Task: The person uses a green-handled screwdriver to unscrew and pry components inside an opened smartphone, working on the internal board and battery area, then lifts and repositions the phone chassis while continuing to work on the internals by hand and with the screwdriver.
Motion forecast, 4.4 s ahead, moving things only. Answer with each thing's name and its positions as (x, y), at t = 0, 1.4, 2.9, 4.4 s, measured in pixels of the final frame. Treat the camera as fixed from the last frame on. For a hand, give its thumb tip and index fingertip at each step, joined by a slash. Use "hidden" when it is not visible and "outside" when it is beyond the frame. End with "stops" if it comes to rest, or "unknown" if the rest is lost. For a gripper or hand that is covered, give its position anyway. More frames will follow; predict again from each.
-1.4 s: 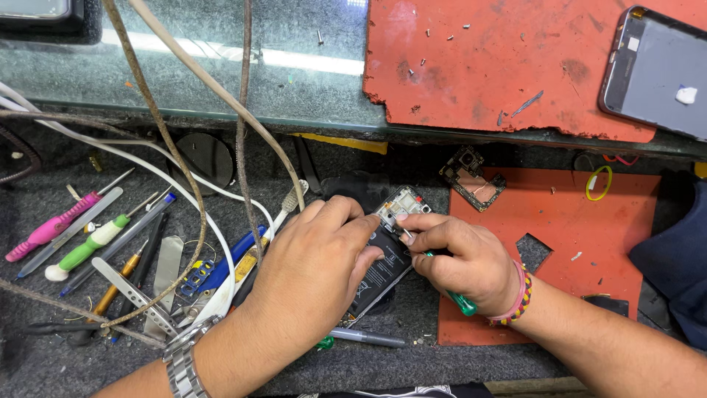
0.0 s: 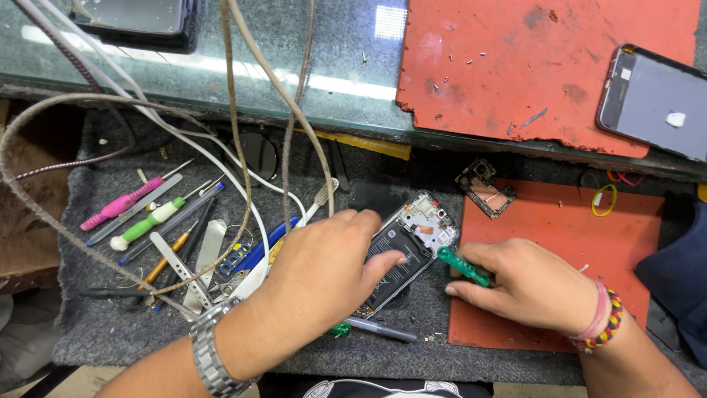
green-handled screwdriver: (455, 261) (453, 291) (540, 290) (529, 274)
opened smartphone with exposed battery: (398, 256) (408, 258) (421, 298) (421, 302)
left hand: (396, 260)/(367, 240) (420, 269)/(392, 250) (428, 254)/(446, 272) (433, 259)/(454, 246)
right hand: (454, 292)/(454, 267) (461, 312)/(464, 299) (486, 272)/(521, 271) (480, 266)/(509, 268)

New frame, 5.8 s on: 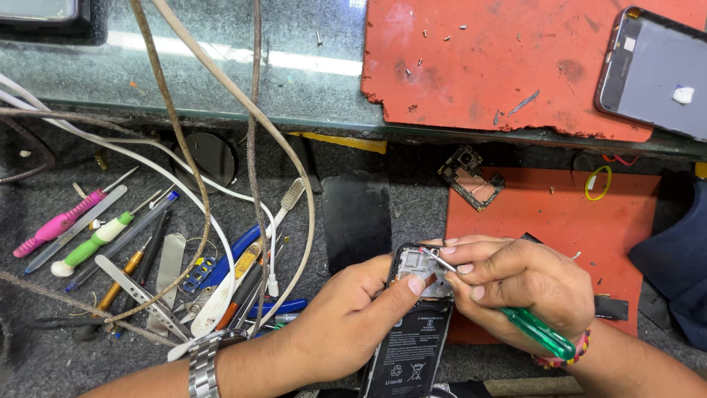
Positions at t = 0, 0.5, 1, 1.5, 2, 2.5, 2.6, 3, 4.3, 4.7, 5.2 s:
green-handled screwdriver: (509, 311) (510, 294) (518, 286) (511, 310) (507, 306) (514, 292) (513, 291) (517, 275) (499, 313) (493, 322) (497, 328)
left hand: (417, 281)/(437, 287) (415, 272)/(442, 252) (418, 276)/(445, 268) (421, 278)/(445, 266) (419, 274)/(445, 262) (419, 272)/(441, 253) (417, 272)/(440, 256) (421, 281)/(444, 272) stops
right hand: (447, 283)/(484, 291) (453, 276)/(488, 279) (467, 276)/(494, 283) (448, 284)/(483, 289) (449, 277)/(486, 286) (461, 279)/(492, 283) (460, 277)/(489, 285) (465, 272)/(494, 273) (443, 285)/(475, 291) (438, 284)/(470, 293) (440, 292)/(473, 298)

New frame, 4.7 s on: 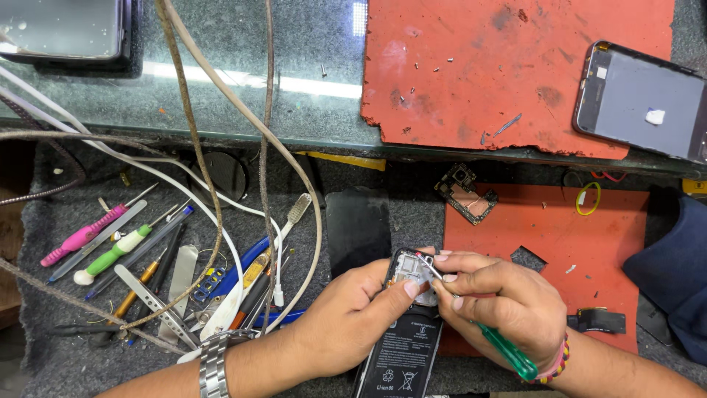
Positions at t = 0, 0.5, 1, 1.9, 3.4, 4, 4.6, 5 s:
green-handled screwdriver: (486, 328) (490, 334) (498, 329) (482, 308) (477, 279) (481, 290) (473, 287) (528, 281)
opened smartphone with exposed battery: (403, 328) (400, 329) (398, 329) (400, 332) (400, 337) (402, 339) (405, 342) (405, 335)
left hand: (415, 284)/(438, 277) (412, 283)/(437, 278) (413, 282)/(435, 286) (412, 289)/(420, 299) (415, 301)/(413, 311) (420, 299)/(420, 312) (421, 305)/(415, 316) (415, 294)/(429, 279)
right hand: (434, 293)/(463, 301) (437, 301)/(466, 305) (444, 300)/(477, 306) (433, 284)/(434, 261) (434, 277)/(433, 270) (438, 288)/(435, 268) (434, 282)/(429, 275) (496, 256)/(468, 237)

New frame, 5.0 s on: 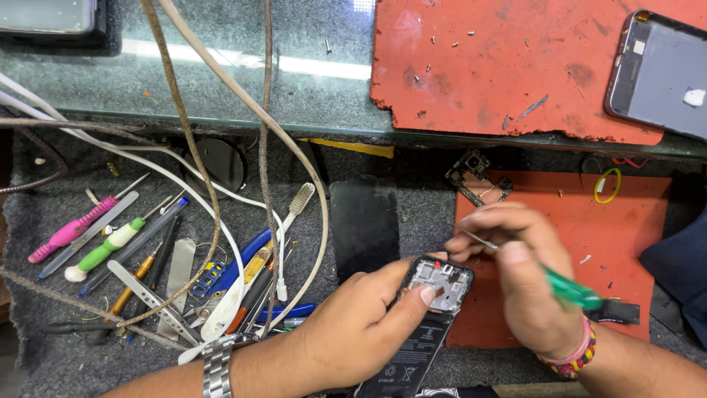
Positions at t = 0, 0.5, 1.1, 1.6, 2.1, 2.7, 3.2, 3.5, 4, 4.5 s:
green-handled screwdriver: (549, 277) (519, 305) (500, 320) (503, 328) (503, 328) (502, 331) (505, 330) (507, 333) (506, 337) (503, 333)
opened smartphone with exposed battery: (416, 334) (408, 327) (402, 333) stops
left hand: (428, 291)/(441, 273) (423, 282)/(438, 238) (419, 283)/(431, 264) (419, 282)/(432, 267) stops
right hand: (514, 251)/(483, 229) (472, 287)/(497, 290) (449, 297)/(476, 303) (449, 305)/(480, 310) (450, 305)/(476, 310) (450, 308)/(477, 311) stops

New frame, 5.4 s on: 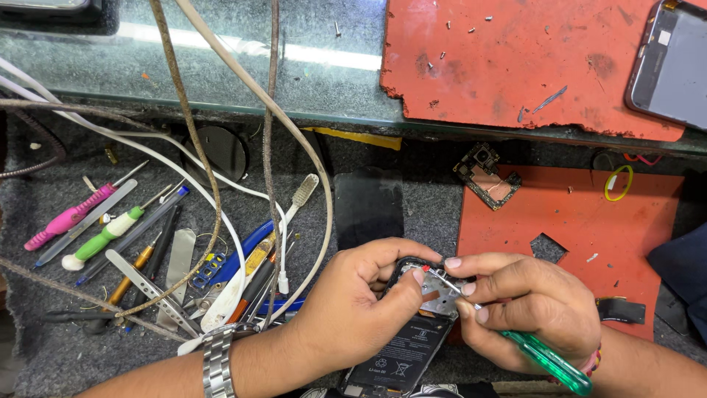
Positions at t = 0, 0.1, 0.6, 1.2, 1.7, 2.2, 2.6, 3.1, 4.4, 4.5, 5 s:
green-handled screwdriver: (511, 334) (510, 334) (510, 334) (515, 334) (512, 334) (513, 336) (507, 340) (516, 337) (531, 304) (528, 309) (523, 326)
left hand: (421, 280)/(439, 265) (422, 278)/(440, 266) (424, 278)/(440, 266) (425, 278)/(441, 266) (427, 280)/(442, 266) (426, 278)/(441, 266) (421, 278)/(433, 267) (426, 282)/(439, 273) (413, 263)/(419, 254) (414, 265)/(420, 256) (417, 267)/(424, 260)
right hand: (455, 303)/(488, 313) (455, 304)/(487, 311) (456, 303)/(487, 313) (459, 302)/(491, 313) (459, 303)/(489, 312) (459, 302)/(490, 314) (450, 308)/(480, 316) (459, 308)/(490, 315) (475, 285)/(509, 297) (474, 289)/(504, 301) (469, 305)/(494, 312)

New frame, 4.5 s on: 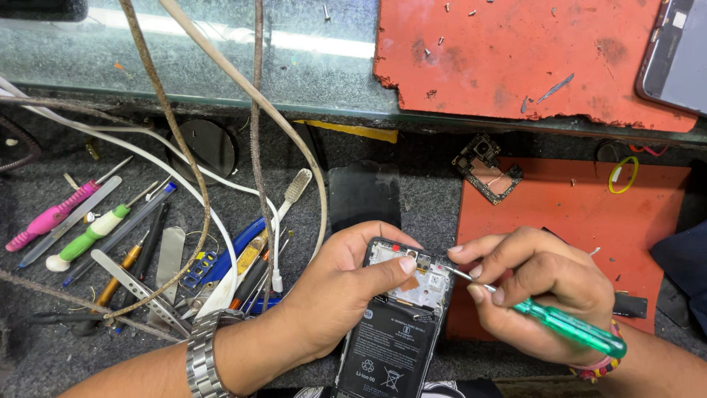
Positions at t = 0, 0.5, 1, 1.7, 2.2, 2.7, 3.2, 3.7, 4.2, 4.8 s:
green-handled screwdriver: (530, 308) (524, 326) (516, 326) (537, 343) (539, 345) (532, 347) (536, 342) (538, 359) (533, 349) (538, 358)
opened smartphone with exposed battery: (397, 322) (395, 324) (392, 322) (392, 330) stops
left hand: (411, 263)/(418, 252) (415, 265)/(423, 257) (415, 264)/(418, 256) (416, 273)/(420, 266) (416, 277)/(419, 267) (420, 277)/(423, 266) (416, 280)/(419, 270) (417, 280)/(420, 269) (416, 276)/(420, 267) (417, 285)/(421, 274)
right hand: (474, 287)/(505, 300) (468, 304)/(494, 312) (461, 304)/(484, 308) (471, 309)/(491, 318) (473, 313)/(493, 320) (473, 312)/(489, 324) (473, 316)/(500, 325) (473, 319)/(497, 333) (470, 315)/(492, 326) (473, 323)/(492, 331)

